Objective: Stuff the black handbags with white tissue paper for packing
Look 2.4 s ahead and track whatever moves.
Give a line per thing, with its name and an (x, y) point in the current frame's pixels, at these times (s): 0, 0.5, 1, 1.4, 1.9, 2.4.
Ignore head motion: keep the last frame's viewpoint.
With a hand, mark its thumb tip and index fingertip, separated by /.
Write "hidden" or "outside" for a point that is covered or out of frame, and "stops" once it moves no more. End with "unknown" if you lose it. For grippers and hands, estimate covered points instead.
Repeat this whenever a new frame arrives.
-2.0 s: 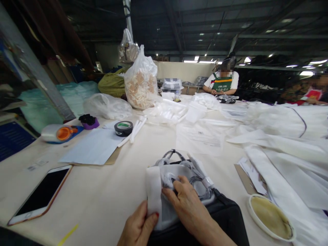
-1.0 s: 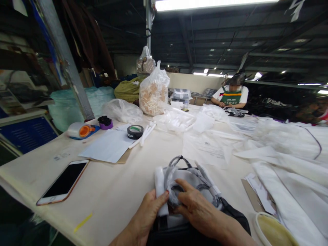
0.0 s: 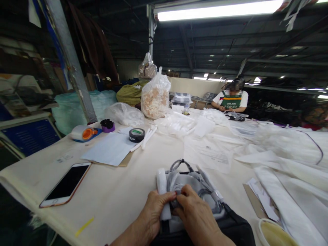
left hand: (178, 194)/(177, 192) (176, 199)/(176, 202) (171, 204)/(172, 205) (171, 200)/(174, 210) (170, 203)/(168, 203) (174, 205)/(174, 201)
right hand: (179, 207)/(174, 206) (180, 203)/(176, 208) (182, 214)/(181, 220) (181, 213)/(180, 220) (182, 216)/(182, 223) (187, 222)/(181, 229)

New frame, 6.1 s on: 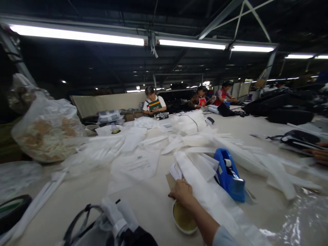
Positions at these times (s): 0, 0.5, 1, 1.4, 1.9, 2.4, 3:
brown and white cardboard strip: hidden (170, 181) (120, 206) outside outside outside outside

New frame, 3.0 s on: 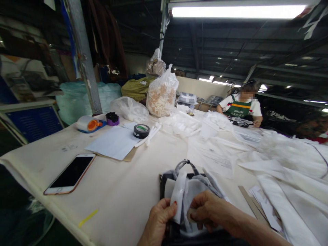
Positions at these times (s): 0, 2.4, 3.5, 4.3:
black handbag with wrapped straps: (196, 217) (191, 208) (196, 214) (196, 215)
brown and white cardboard strip: (192, 215) (171, 207) (169, 210) (170, 212)
left hand: (178, 203)/(178, 205) (177, 208)/(183, 208) (177, 209)/(187, 212) (179, 210)/(184, 223)
right hand: (195, 219)/(194, 221) (178, 209)/(179, 215) (184, 220)/(182, 220) (180, 211)/(186, 219)

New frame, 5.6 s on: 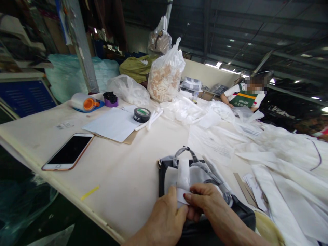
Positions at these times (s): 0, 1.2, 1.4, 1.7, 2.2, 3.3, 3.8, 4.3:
left hand: (184, 204)/(184, 203) (190, 197)/(187, 200) (188, 197)/(188, 200) (188, 198)/(187, 200) (190, 201)/(187, 201) (181, 201)/(183, 204) (183, 203)/(183, 203) (186, 202)/(187, 200)
right hand: (183, 196)/(186, 207) (190, 198)/(193, 204) (187, 196)/(192, 205) (190, 200)/(192, 210) (189, 200)/(194, 207) (185, 206)/(188, 201) (188, 201)/(193, 207) (185, 200)/(190, 207)

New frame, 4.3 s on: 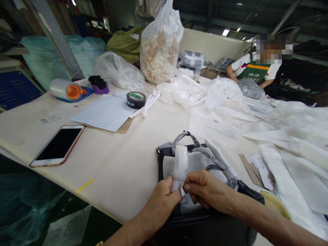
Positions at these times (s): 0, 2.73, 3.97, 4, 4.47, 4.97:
black handbag with wrapped straps: (204, 202) (207, 206) (201, 205) (201, 205) (197, 202) (199, 201)
left hand: (186, 191)/(187, 188) (188, 190)/(185, 190) (181, 189)/(175, 187) (181, 188)/(175, 186) (182, 188)/(177, 185) (183, 189)/(178, 185)
right hand: (185, 188)/(191, 196) (230, 215)/(225, 219) (177, 180)/(180, 182) (176, 180)/(180, 181) (180, 186)/(180, 188) (181, 189)/(184, 190)

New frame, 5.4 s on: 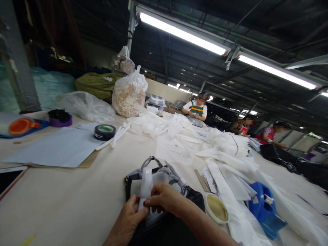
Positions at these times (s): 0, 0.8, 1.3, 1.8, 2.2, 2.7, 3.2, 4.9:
black handbag with wrapped straps: (163, 207) (164, 211) (165, 213) (168, 216) (166, 219) (164, 215) stops
brown and white cardboard strip: (143, 203) (144, 203) (144, 201) (141, 203) (138, 205) (136, 203) hidden (139, 196)
left hand: (148, 206)/(145, 203) (151, 204)/(147, 199) (151, 203)/(149, 196) unknown
right hand: (144, 205)/(151, 203) (154, 206)/(149, 204) (156, 199)/(154, 198) (178, 189)/(184, 193) (181, 201)/(182, 207) (184, 195)/(174, 193) (186, 196)/(180, 191) (181, 173)/(172, 182)

